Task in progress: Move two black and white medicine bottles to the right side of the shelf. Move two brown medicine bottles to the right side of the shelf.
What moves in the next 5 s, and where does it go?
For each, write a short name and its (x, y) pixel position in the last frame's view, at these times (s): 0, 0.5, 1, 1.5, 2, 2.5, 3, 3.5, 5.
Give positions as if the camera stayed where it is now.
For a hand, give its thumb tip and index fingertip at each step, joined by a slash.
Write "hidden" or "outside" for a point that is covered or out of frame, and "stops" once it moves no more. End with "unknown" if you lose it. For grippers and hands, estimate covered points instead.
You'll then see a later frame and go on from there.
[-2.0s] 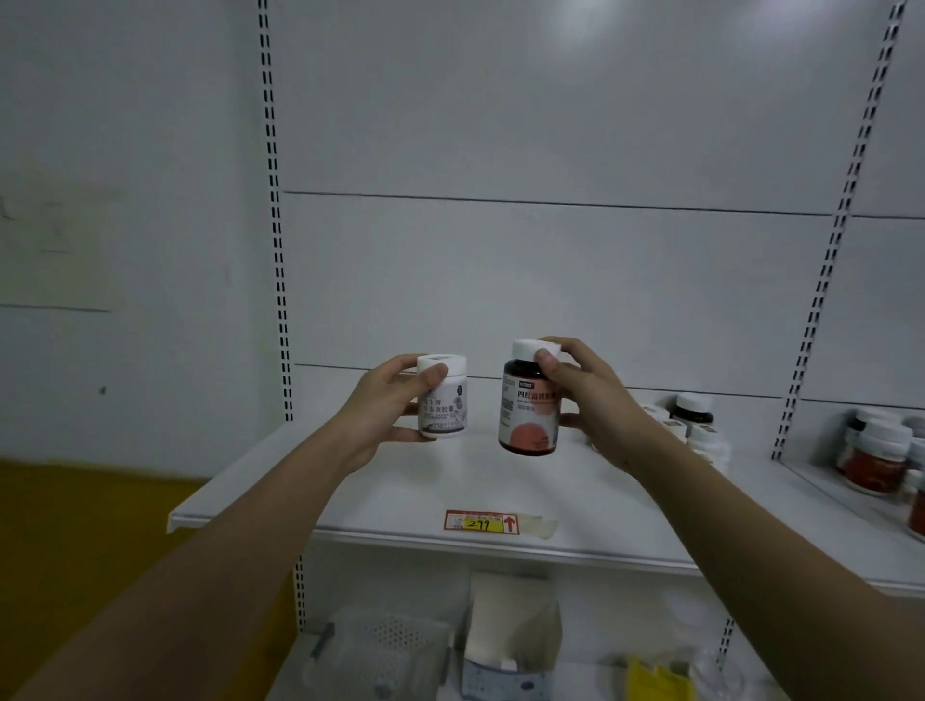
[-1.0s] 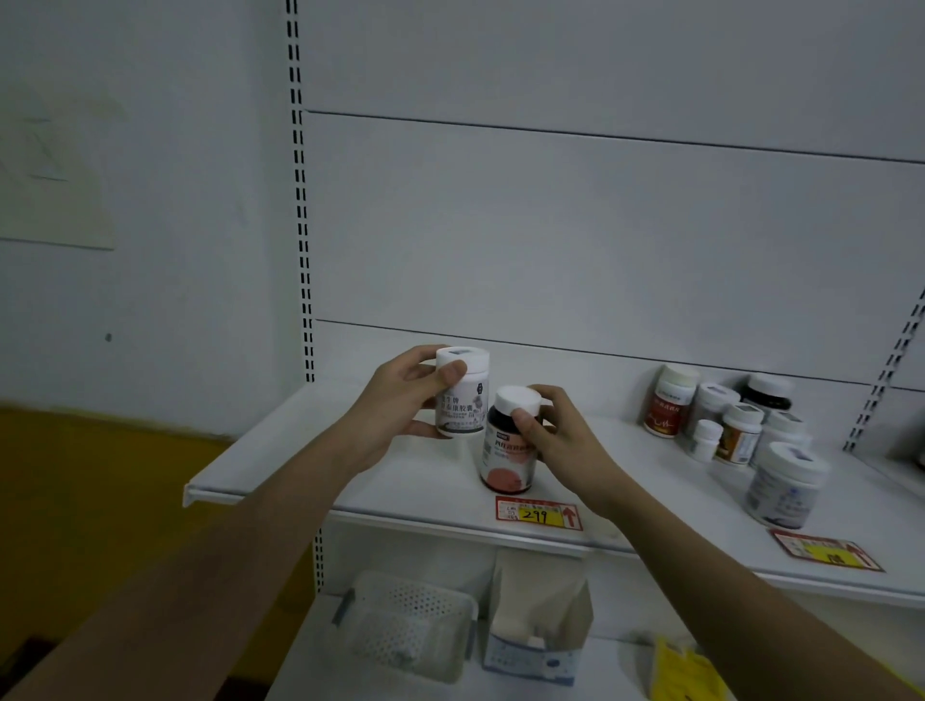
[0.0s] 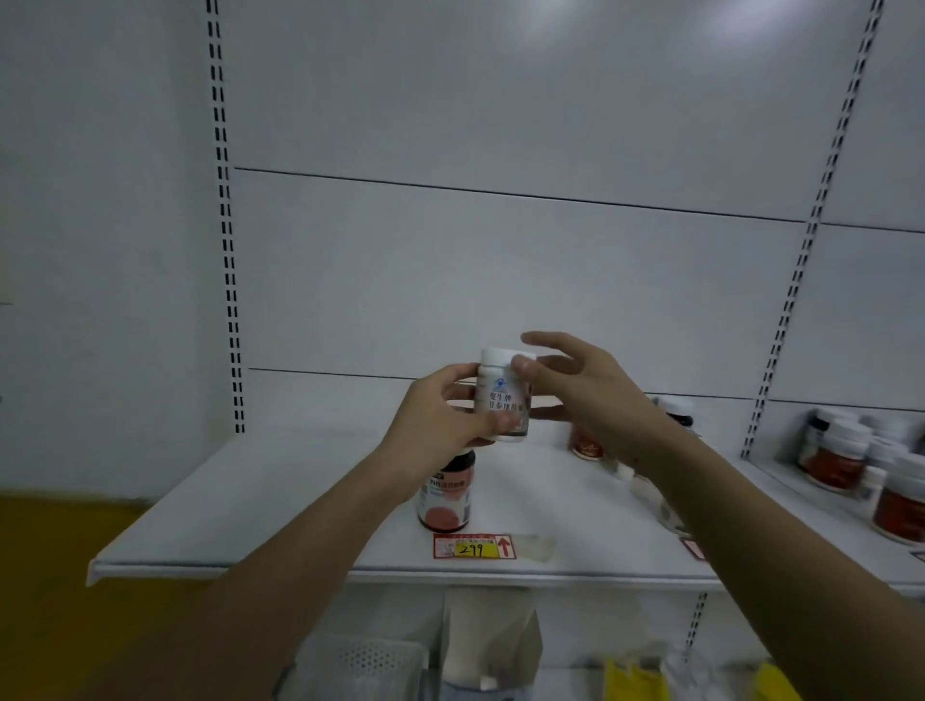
white bottle with blue-gray label: (503, 393) (637, 415) (743, 438) (761, 480) (740, 503) (737, 504) (739, 503) stops
white bottle with orange-brown and green label: (654, 448) (654, 448) (654, 448) (654, 448) (654, 448) (654, 448) (654, 448) (654, 448) (664, 407)
white bottle with orange-brown and green label: (689, 444) (689, 444) (689, 444) (689, 444) (689, 444) (689, 444) (689, 444) (689, 444) (704, 420)
left hand: (516, 418)/(493, 366) (655, 460)/(613, 400) (651, 523)/(627, 503) (655, 526)/(625, 498) (651, 525)/(621, 499) (652, 524)/(622, 497) (652, 523)/(618, 495) (649, 524)/(622, 507) (689, 397)/(671, 384)
right hand: (516, 359)/(517, 338) (651, 379)/(640, 374) (760, 402)/(745, 395) (766, 456)/(753, 443) (745, 486)/(734, 470) (742, 488)/(733, 474) (744, 488)/(733, 471) (772, 468)/(756, 441) (712, 405)/(703, 387)

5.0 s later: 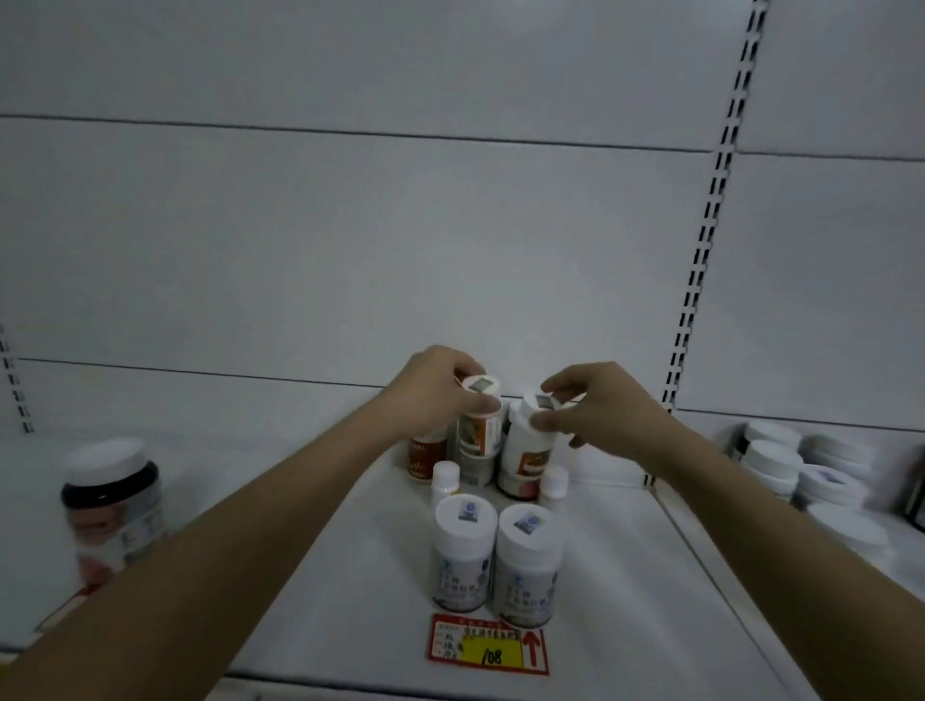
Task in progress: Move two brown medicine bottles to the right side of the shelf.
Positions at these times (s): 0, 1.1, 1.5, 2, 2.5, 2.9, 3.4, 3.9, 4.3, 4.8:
white bottle with orange-brown and green label: (480, 416) (464, 580) outside outside hidden hidden outside outside outside outside
white bottle with orange-brown and green label: (530, 437) (632, 687) outside hidden hidden hidden outside outside outside outside
left hand: (500, 405)/(491, 384) (482, 516)/(481, 492) outside unknown
right hand: (532, 417)/(539, 389) (599, 538)/(617, 531) outside unknown

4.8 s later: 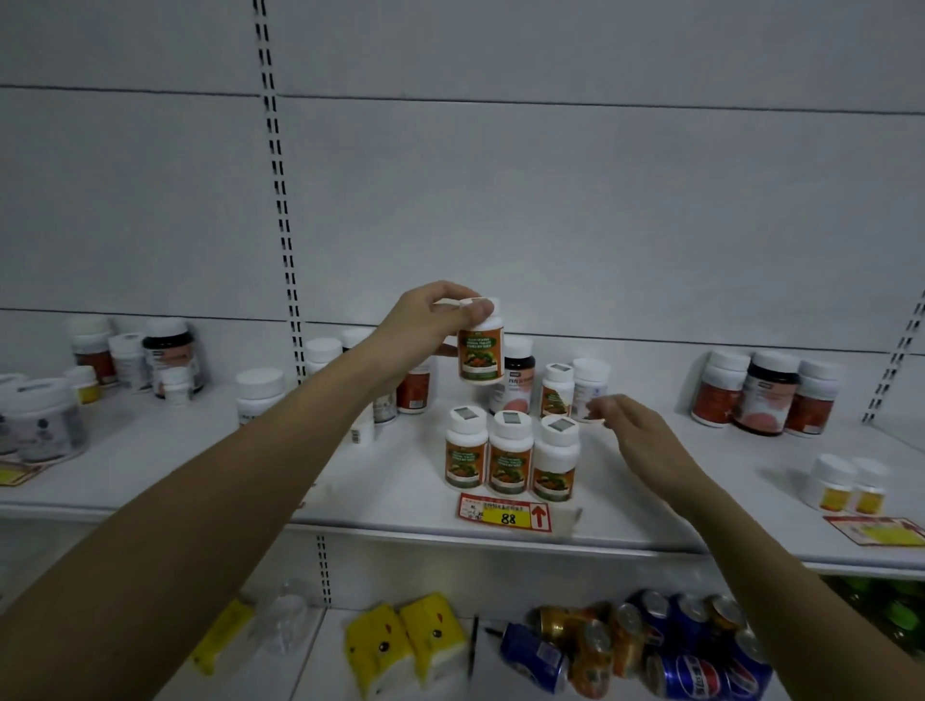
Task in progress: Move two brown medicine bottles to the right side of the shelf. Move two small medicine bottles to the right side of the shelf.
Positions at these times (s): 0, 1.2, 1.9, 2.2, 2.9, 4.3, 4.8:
white bottle with orange-brown and green label: (480, 343) (470, 404) stops
left hand: (486, 301)/(481, 297) (468, 399)/(479, 393) (465, 351)/(465, 350) (423, 334)/(416, 335) outside (58, 342)/(74, 339) (81, 377)/(96, 362)
right hand: (602, 399)/(585, 401) (615, 451)/(597, 438) (624, 441)/(602, 430) (551, 322)/(542, 336) (80, 355)/(120, 386) (174, 343)/(167, 346) (143, 363)/(166, 371)

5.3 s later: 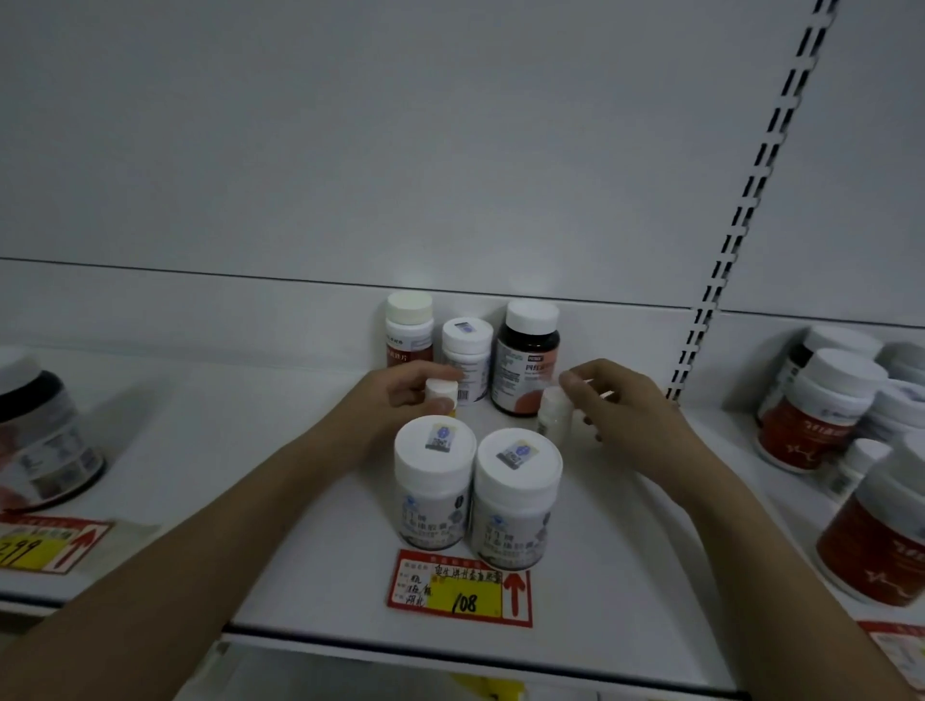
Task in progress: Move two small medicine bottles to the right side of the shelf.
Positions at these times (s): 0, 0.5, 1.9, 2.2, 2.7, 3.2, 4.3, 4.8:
small white bottle with yellow label: (441, 399) (440, 403) hidden hidden hidden hidden outside outside
small white bottle with yellow label: (555, 413) (549, 419) hidden hidden hidden hidden outside outside
right hand: (565, 373)/(557, 380) (569, 393)/(549, 378) unknown

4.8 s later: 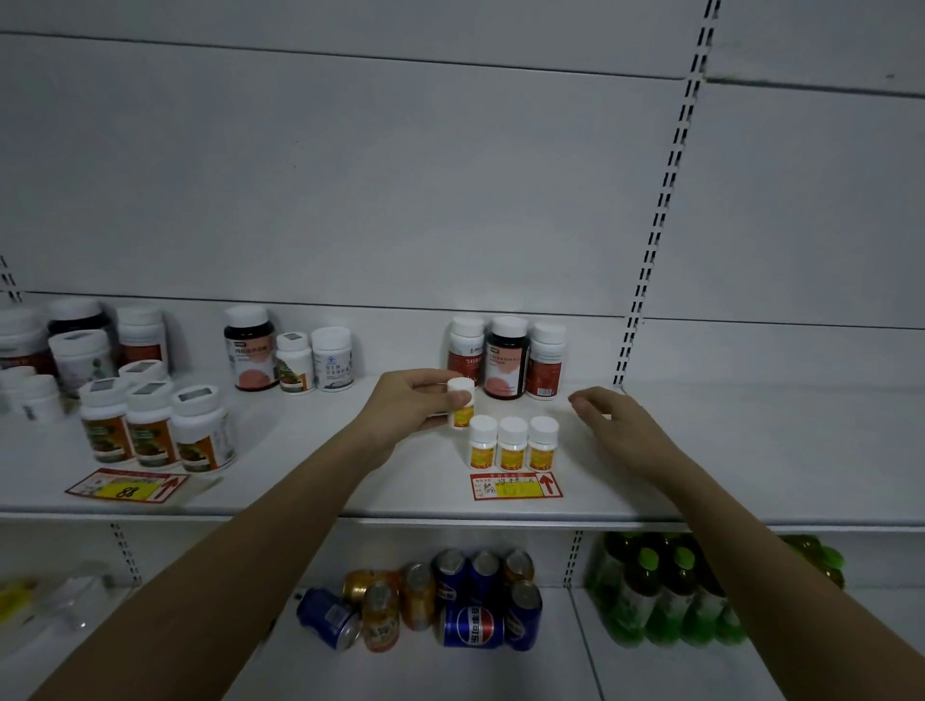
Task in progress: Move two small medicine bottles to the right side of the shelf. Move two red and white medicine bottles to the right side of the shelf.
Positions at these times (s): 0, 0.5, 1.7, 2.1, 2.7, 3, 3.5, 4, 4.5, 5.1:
small white bottle with yellow label: (461, 403) (473, 418) (493, 418) hidden hidden hidden hidden hidden hidden hidden
left hand: (464, 397)/(460, 375) (464, 401)/(470, 398) (317, 321)/(316, 327) outside outside outside outside outside outside outside
right hand: (576, 399)/(567, 397) (581, 429)/(572, 418) (385, 299)/(400, 333) (15, 372)/(70, 406) outside outside outside outside outside outside

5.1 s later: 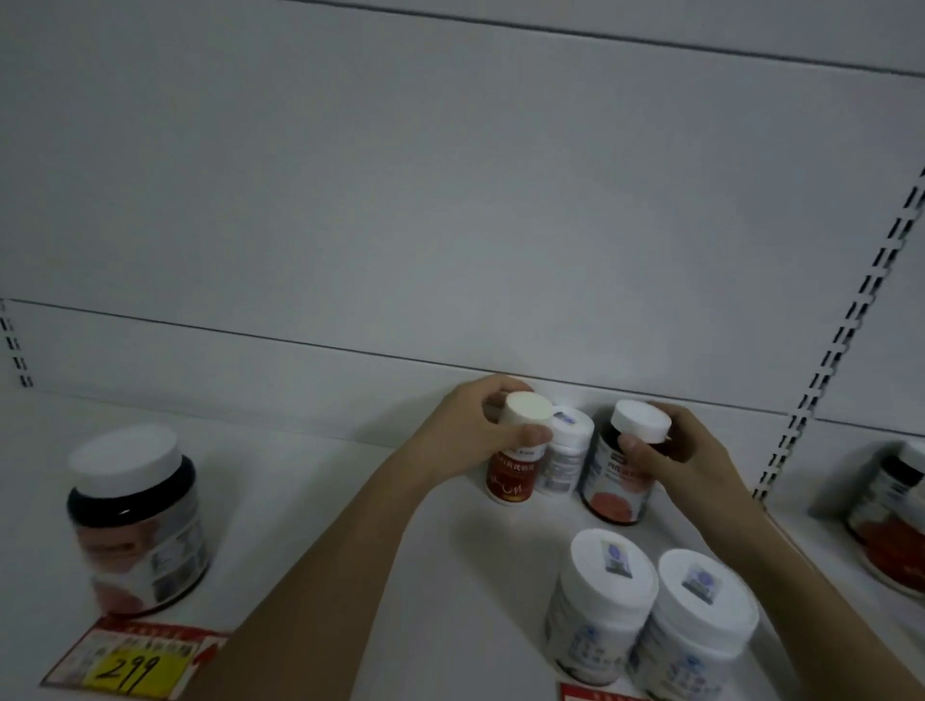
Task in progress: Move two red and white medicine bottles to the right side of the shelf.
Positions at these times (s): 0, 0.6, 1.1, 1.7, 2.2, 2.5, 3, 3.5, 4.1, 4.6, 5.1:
red and white bottle: (519, 448) (548, 326) (588, 539) outside outside outside outside outside hidden hidden outside
dark bottle with pink label and white cap: (624, 463) (797, 330) hidden outside (154, 581) (210, 552) (218, 558) stops
left hand: (542, 433)/(533, 400) (619, 268)/(570, 249) unknown
right hand: (625, 438)/(631, 414) (850, 235)/(794, 237) unknown

